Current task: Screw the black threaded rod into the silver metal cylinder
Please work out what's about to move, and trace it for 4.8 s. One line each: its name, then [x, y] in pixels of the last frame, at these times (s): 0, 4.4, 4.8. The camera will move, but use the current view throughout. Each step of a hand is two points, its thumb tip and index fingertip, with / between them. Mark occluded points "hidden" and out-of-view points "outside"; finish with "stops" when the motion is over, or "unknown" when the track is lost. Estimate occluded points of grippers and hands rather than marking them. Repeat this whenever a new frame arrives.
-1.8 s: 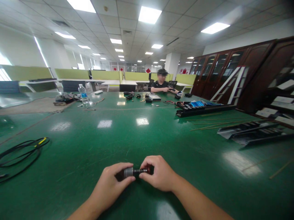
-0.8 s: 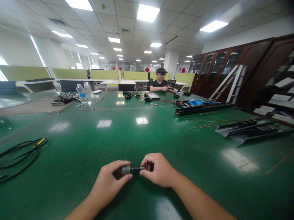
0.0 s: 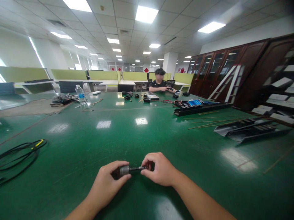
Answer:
silver metal cylinder: [124, 170] hidden [137, 166]
black threaded rod: [136, 169] hidden [145, 162]
right hand: [143, 173]/[143, 170] [147, 159]/[147, 167] [145, 173]/[142, 159]

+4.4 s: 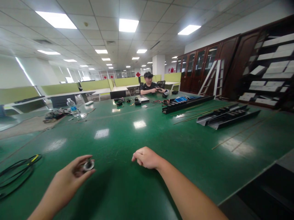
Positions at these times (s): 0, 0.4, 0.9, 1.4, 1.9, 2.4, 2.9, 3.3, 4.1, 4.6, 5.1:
right hand: [133, 155]/[133, 162] [132, 168]/[130, 157] [132, 168]/[129, 158] [131, 167]/[128, 163] [132, 165]/[130, 164] [132, 165]/[130, 164] [132, 164]/[130, 164] [132, 165]/[131, 164] stops

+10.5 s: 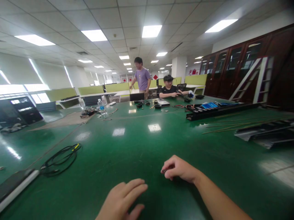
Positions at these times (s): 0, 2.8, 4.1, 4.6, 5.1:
silver metal cylinder: hidden [120, 168] [149, 171] stops
left hand: [145, 201]/[154, 186] [130, 170]/[127, 156] [154, 176]/[151, 170] stops
right hand: [165, 178]/[162, 174] [167, 176]/[163, 167] [160, 175]/[155, 168] [159, 175]/[155, 171] [158, 175]/[156, 172]

